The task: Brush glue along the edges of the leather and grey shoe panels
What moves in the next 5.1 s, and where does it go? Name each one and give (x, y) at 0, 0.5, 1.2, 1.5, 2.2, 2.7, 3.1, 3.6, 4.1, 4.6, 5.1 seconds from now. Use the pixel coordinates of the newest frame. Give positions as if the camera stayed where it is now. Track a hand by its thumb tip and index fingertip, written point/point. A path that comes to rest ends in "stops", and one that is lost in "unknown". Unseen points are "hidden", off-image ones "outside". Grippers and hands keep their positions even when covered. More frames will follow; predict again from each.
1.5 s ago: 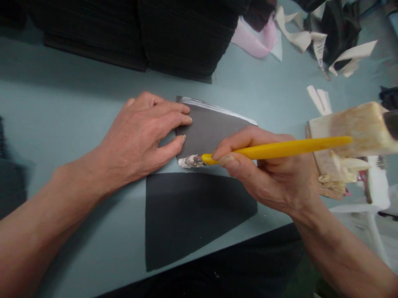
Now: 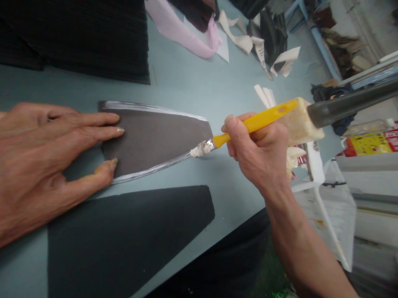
yellow-handled glue brush: (246, 127) (254, 121) (246, 142) (222, 157) (219, 167) (172, 179) (251, 158) (313, 192) (326, 245) (281, 246) (277, 187)
right hand: (223, 114)/(227, 142) (241, 112)/(239, 130) (221, 136)/(215, 149) (194, 162)/(197, 164) (159, 177)/(167, 174) (115, 196)/(134, 194) (223, 155)/(223, 162) (314, 186)/(286, 179) (302, 235)/(304, 233) (261, 247)/(264, 254) (256, 191)/(254, 187)

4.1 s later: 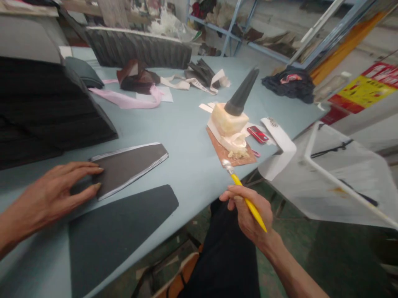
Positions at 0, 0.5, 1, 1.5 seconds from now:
yellow-handled glue brush: (244, 195) (211, 206) (206, 169) (171, 144)
left hand: (95, 187)/(100, 175) (108, 186)/(101, 172) (94, 181)/(78, 185) (98, 182)/(91, 178)
right hand: (232, 195)/(225, 191) (198, 212)/(192, 212) (192, 177)/(190, 174) (171, 156)/(162, 148)

